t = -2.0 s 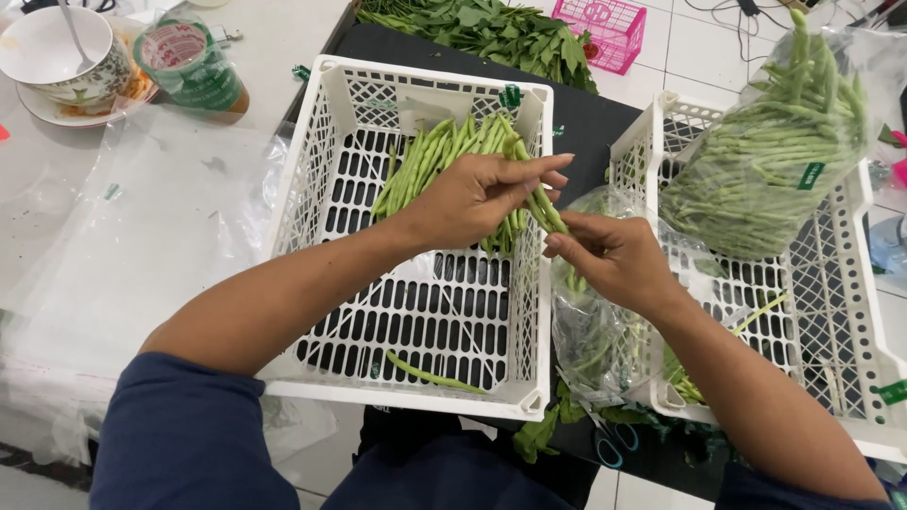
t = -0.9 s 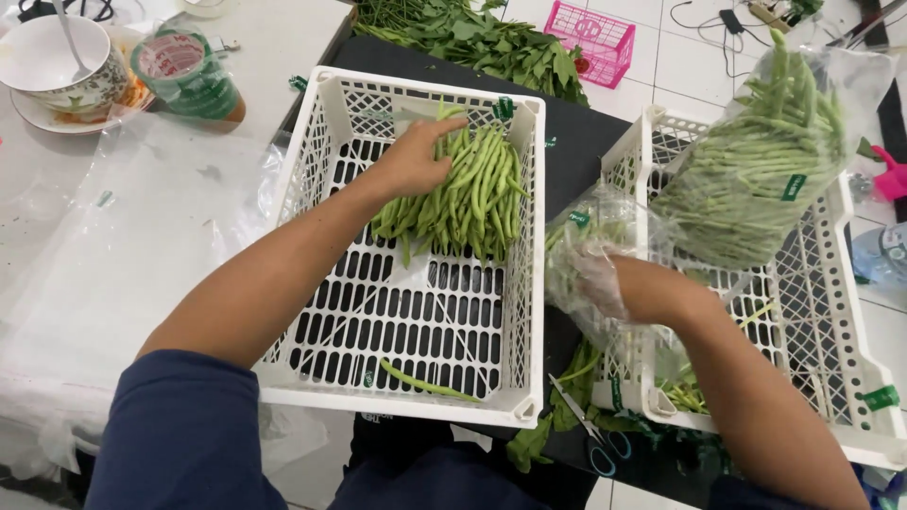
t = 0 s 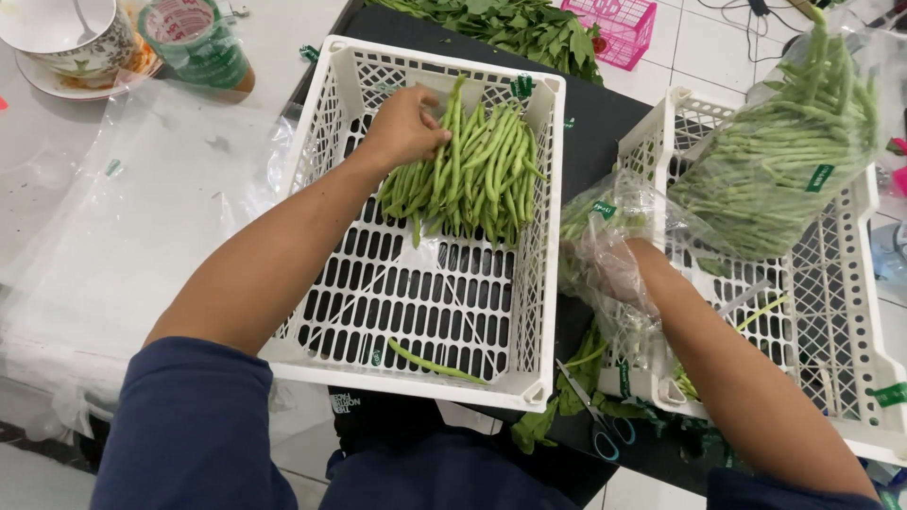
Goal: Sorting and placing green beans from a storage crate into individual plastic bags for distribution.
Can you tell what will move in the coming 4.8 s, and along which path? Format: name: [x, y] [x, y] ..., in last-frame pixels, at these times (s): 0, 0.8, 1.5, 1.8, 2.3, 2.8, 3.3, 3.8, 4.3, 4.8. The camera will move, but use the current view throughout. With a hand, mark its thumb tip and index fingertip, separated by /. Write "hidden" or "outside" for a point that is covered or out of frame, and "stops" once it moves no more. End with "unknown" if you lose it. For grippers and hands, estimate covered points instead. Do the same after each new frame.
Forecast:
small bunch of green beans: hidden hidden hidden [617, 272] [626, 263] [625, 256] [662, 284] [860, 200] [754, 133] [851, 114]
partly filled clear plastic bag of beans: [612, 262] [610, 249] [621, 247] [624, 246] [625, 245] [630, 242] [646, 259] [614, 274] stops
left hand: [445, 136]/[441, 105] [453, 133]/[447, 121] [456, 122]/[445, 142] [459, 126]/[449, 139] [460, 124]/[449, 143] [481, 115]/[446, 144] [486, 112]/[456, 161] [497, 121]/[469, 156] [537, 134]/[549, 87] [561, 193]/[572, 149]
right hand: [600, 267]/[603, 281] [589, 275]/[586, 280] [616, 309]/[594, 276] [631, 296]/[618, 301] [659, 294]/[620, 296] [675, 296]/[637, 305] [713, 292]/[671, 319] outside outside/[904, 165] outside

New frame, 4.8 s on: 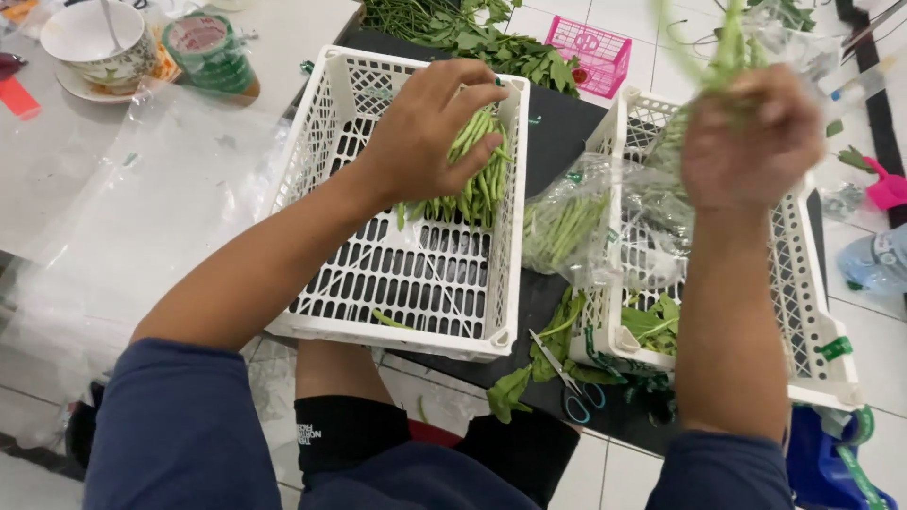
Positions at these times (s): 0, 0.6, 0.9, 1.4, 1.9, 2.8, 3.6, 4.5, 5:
small bunch of green beans: [716, 60] [521, 177] [503, 157] [507, 157] [497, 167] [482, 191] [471, 203] [468, 208] [482, 190]
left hand: [502, 137]/[506, 98] [507, 179]/[504, 163] [495, 176]/[484, 164] [495, 177]/[497, 180] [500, 181]/[498, 180] [484, 188]/[480, 184] [485, 199]/[484, 201] [485, 201]/[488, 206] [488, 203]/[480, 221]
right hand: [794, 92]/[769, 130] [572, 154]/[550, 179] [522, 168]/[524, 140] [522, 158]/[521, 130] [520, 156]/[523, 124] [506, 175]/[515, 131] [482, 182]/[490, 148] [481, 180]/[480, 173] [492, 171]/[489, 169]

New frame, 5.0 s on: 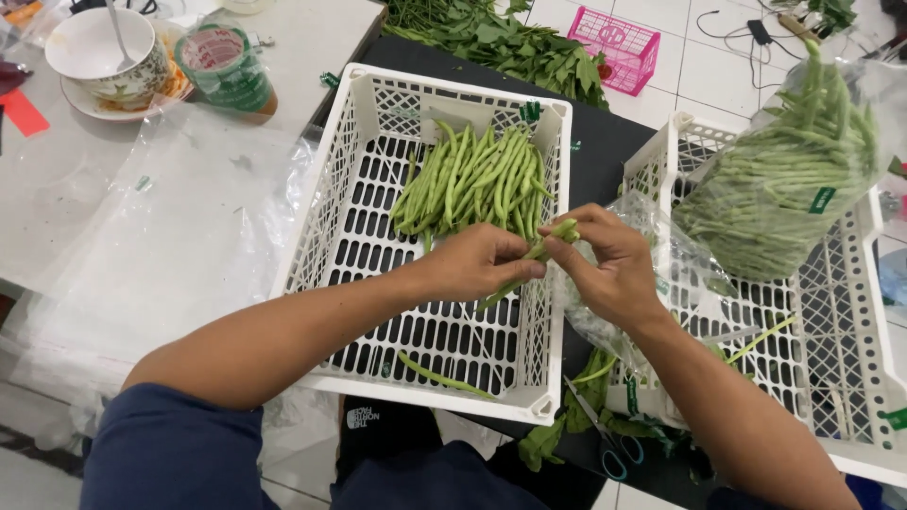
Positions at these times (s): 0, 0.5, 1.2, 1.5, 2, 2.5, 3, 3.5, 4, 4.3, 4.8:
small bunch of green beans: [531, 258] [517, 241] [480, 153] [476, 162] hidden hidden hidden hidden hidden hidden hidden
partly filled clear plastic bag of beans: [626, 290] [626, 290] [624, 276] [612, 266] [618, 272] [619, 272] [621, 274] [625, 265] [640, 260] [632, 255] [621, 260]
left hand: [537, 273]/[526, 288] [526, 254]/[517, 275] [491, 173]/[479, 174] [491, 182]/[471, 162] [480, 190]/[474, 169] [479, 191]/[477, 166] [465, 183]/[463, 178] [455, 186]/[449, 191] [452, 183]/[450, 185] [454, 185]/[448, 183] [459, 182]/[439, 187]
right hand: [545, 240]/[541, 237] [588, 238]/[587, 224] [616, 305]/[601, 275] [583, 275]/[567, 281] [599, 289]/[580, 318] [597, 280]/[581, 296] [633, 293]/[614, 302] [620, 288]/[603, 290] [630, 263]/[617, 262] [621, 266]/[612, 262] [608, 281]/[607, 277]

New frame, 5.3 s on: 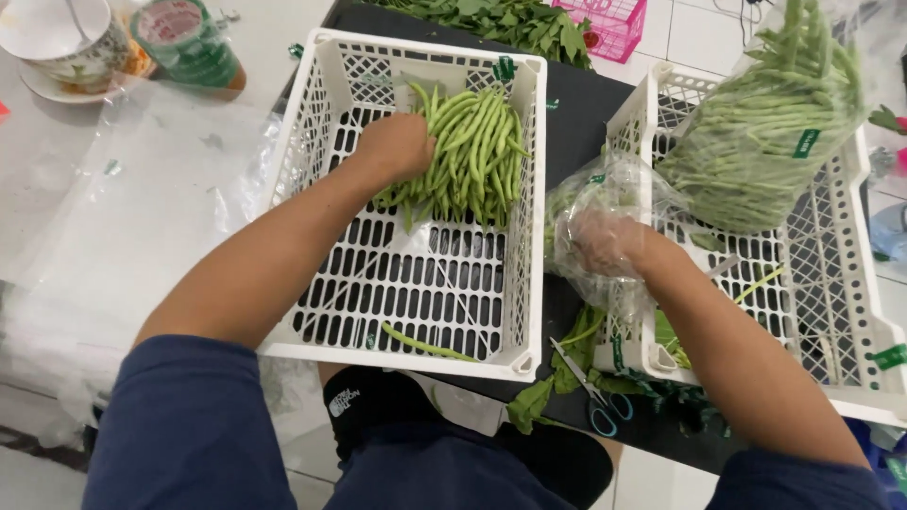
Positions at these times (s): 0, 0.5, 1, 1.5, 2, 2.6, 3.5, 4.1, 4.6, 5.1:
small bunch of green beans: hidden hidden hidden hidden hidden hidden hidden [582, 171] [560, 169] [555, 176]
partly filled clear plastic bag of beans: [601, 229] [605, 230] [607, 228] [609, 223] [613, 228] [617, 254] [592, 259] stops
left hand: [431, 146]/[412, 160] [430, 114]/[417, 141] [403, 130]/[413, 133] [412, 129]/[398, 148] [414, 141]/[401, 150] [399, 153]/[408, 151] [437, 107]/[430, 131] [548, 219]/[551, 167] [530, 187]/[529, 190] [525, 185]/[534, 198]
right hand: [581, 258]/[587, 255] [591, 261]/[569, 250] [587, 242]/[598, 255] [584, 259]/[584, 249] [612, 268]/[615, 262] [650, 262]/[645, 250] outside [605, 169]/[609, 152] [574, 167]/[587, 121] [563, 180]/[564, 148]

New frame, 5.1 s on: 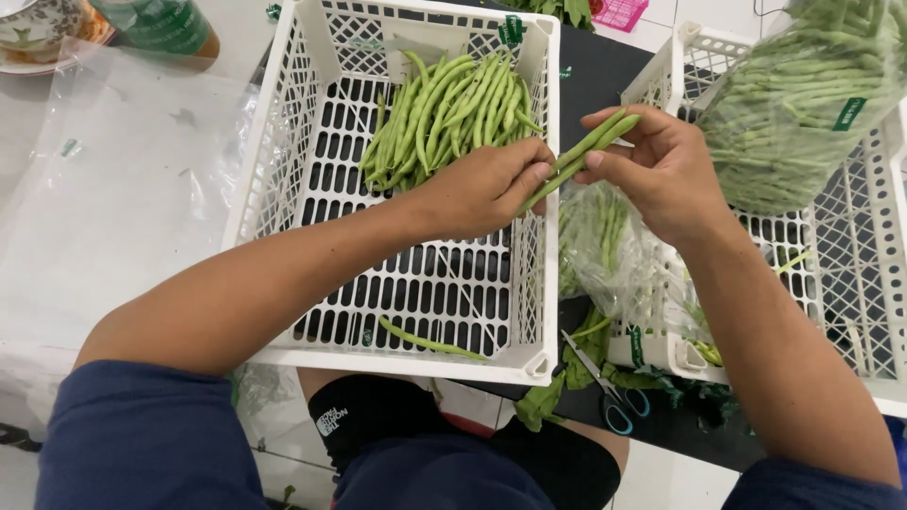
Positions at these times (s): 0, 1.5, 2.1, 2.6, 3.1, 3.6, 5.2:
small bunch of green beans: [578, 156] [580, 183] [568, 164] [492, 83] [424, 47] hidden hidden
partly filled clear plastic bag of beans: [609, 252] [609, 252] [609, 252] [609, 252] [618, 253] [609, 240] [624, 239]
left hand: [545, 168]/[554, 182] [552, 208]/[547, 207] [548, 199]/[525, 209] [499, 121]/[472, 159] [438, 65]/[430, 107] [386, 121]/[384, 127] [405, 101]/[401, 109]
right hand: [587, 160]/[588, 123] [588, 178]/[583, 160] [624, 149]/[612, 138] [707, 296]/[681, 295] [638, 270]/[654, 274] [605, 261]/[590, 265] [593, 240]/[573, 198]

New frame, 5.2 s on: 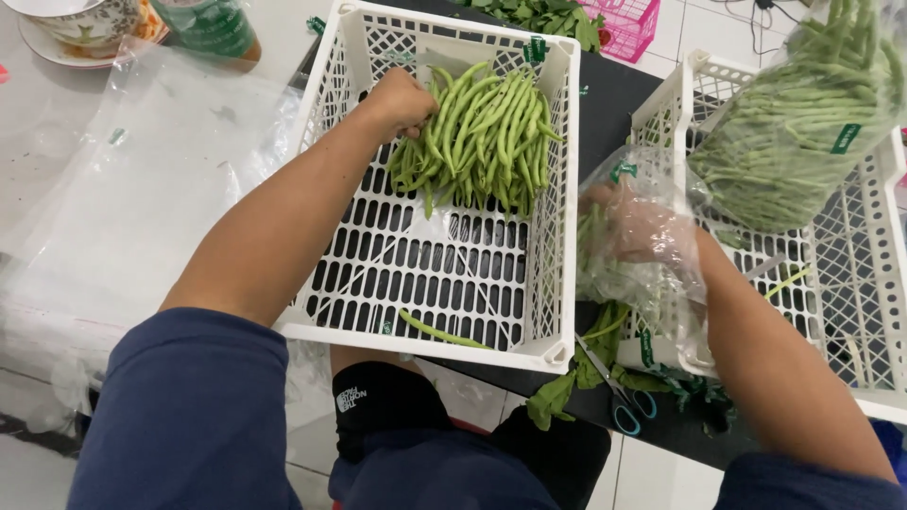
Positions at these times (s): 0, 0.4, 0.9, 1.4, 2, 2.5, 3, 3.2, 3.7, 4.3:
pair of green beans: hidden hidden hidden hidden [639, 256] [775, 164] [771, 102] [769, 70] [599, 171] [584, 165]
partly filled clear plastic bag of beans: [632, 244] [639, 248] [643, 243] [647, 244] [648, 240] [659, 235] [633, 253] stops
left hand: [432, 107]/[429, 113] [424, 106]/[412, 112] [423, 104]/[420, 116] [425, 103]/[419, 116] [432, 103]/[415, 120] [428, 109]/[417, 126] [476, 92]/[456, 117] [526, 120]/[527, 107] [570, 190]/[579, 147] [550, 185]/[559, 202]
right hand: [602, 245]/[584, 205] [583, 229]/[578, 220] [600, 238]/[598, 237] [644, 263]/[616, 257] [666, 238]/[651, 238] [826, 164]/[830, 148] outside [823, 89]/[795, 91] [627, 174]/[618, 145] [631, 174]/[644, 129]

